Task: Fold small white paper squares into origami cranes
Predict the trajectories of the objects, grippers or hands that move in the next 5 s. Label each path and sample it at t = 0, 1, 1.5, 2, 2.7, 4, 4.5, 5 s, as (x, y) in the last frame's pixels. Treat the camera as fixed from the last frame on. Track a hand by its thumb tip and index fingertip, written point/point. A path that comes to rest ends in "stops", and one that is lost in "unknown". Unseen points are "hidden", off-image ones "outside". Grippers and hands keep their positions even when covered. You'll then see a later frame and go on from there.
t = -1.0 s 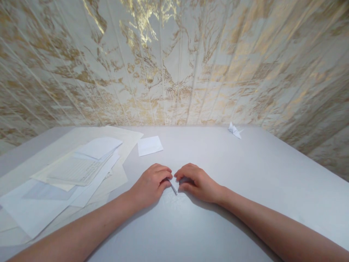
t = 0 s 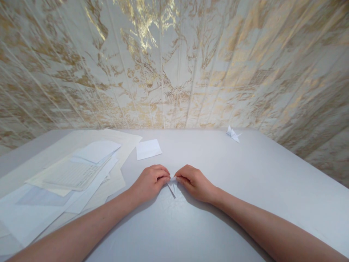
partly folded white origami paper: (173, 186) (174, 175) (175, 176) (176, 181) (177, 181) (175, 180) (173, 193) (173, 194)
left hand: (169, 177)/(172, 183) (167, 176)/(170, 166) (168, 175)/(169, 177) (167, 178)/(171, 182) (170, 183)/(169, 185) (171, 182)/(171, 186) (165, 193)/(174, 196) unknown
right hand: (178, 178)/(174, 181) (179, 176)/(180, 176) (178, 180)/(180, 181) (178, 180)/(176, 176) (173, 191)/(179, 175) (178, 181)/(178, 179) (180, 193)/(174, 197) (179, 192)/(171, 190)

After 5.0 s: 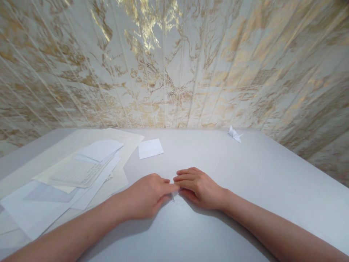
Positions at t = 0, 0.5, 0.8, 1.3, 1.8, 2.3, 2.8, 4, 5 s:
partly folded white origami paper: (174, 192) (175, 191) (174, 189) stops
right hand: (181, 191)/(173, 189) (177, 193)/(175, 188) (177, 195)/(176, 187) (178, 186)/(176, 187) (178, 179)/(179, 184) (178, 178)/(179, 182) (178, 179)/(179, 181) (178, 181)/(179, 186) (178, 181)/(181, 181)

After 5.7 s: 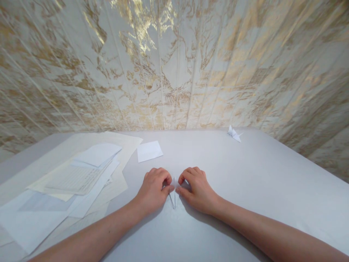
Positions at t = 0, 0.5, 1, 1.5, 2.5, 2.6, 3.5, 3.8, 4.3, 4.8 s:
partly folded white origami paper: (174, 192) (175, 186) (174, 182) (175, 183) (177, 181) (178, 183) (176, 190) stops
left hand: (171, 186)/(169, 187) (177, 184)/(171, 176) (174, 179)/(163, 176) (178, 182)/(175, 182) (174, 182)/(173, 186) (173, 184)/(174, 188) (175, 183)/(171, 179) (169, 186)/(171, 185) (170, 188)/(173, 190) (170, 188)/(171, 193)
right hand: (179, 189)/(180, 186) (177, 183)/(179, 175) (178, 183)/(178, 176) (177, 184)/(178, 178) (178, 185)/(178, 174) (178, 188)/(177, 176) (179, 183)/(178, 183) (179, 189)/(176, 186) stops

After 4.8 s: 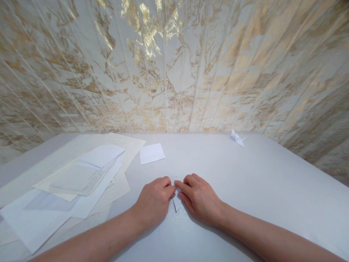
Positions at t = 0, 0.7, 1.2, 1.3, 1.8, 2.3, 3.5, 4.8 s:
left hand: (171, 191)/(173, 197) (171, 191)/(173, 197) (171, 199)/(175, 196) (170, 198)/(174, 196) (170, 193)/(174, 195) (170, 186)/(172, 193) (172, 188)/(169, 188) (174, 187)/(170, 185)
right hand: (181, 193)/(176, 189) (179, 193)/(176, 181) (180, 204)/(177, 194) (180, 201)/(177, 194) (182, 196)/(179, 197) (181, 187)/(182, 193) (181, 188)/(184, 189) (183, 191)/(182, 187)

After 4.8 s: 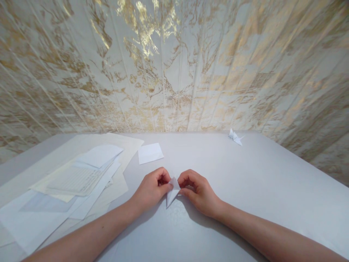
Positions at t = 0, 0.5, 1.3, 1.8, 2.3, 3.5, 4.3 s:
partly folded white origami paper: (173, 191) (174, 187) (178, 182) (178, 182) (177, 181) (177, 187) (175, 189)
left hand: (172, 186)/(168, 185) (173, 184)/(171, 184) (179, 192)/(175, 186) (178, 186)/(176, 183) (176, 185)/(177, 178) (179, 185)/(171, 189) (175, 194)/(174, 190)

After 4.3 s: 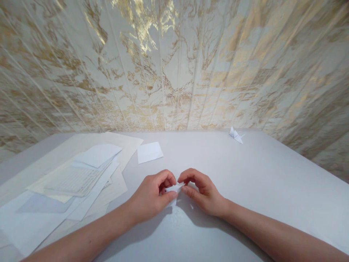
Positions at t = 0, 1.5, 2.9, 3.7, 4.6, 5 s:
left hand: (175, 194)/(174, 190) (174, 189)/(170, 199) (174, 189)/(170, 188) (171, 190)/(173, 191) (172, 187)/(174, 192) (172, 190)/(175, 192)
right hand: (183, 188)/(180, 183) (180, 192)/(183, 181) (181, 190)/(178, 195) (184, 192)/(174, 195) (177, 197)/(177, 192) (179, 187)/(177, 193)

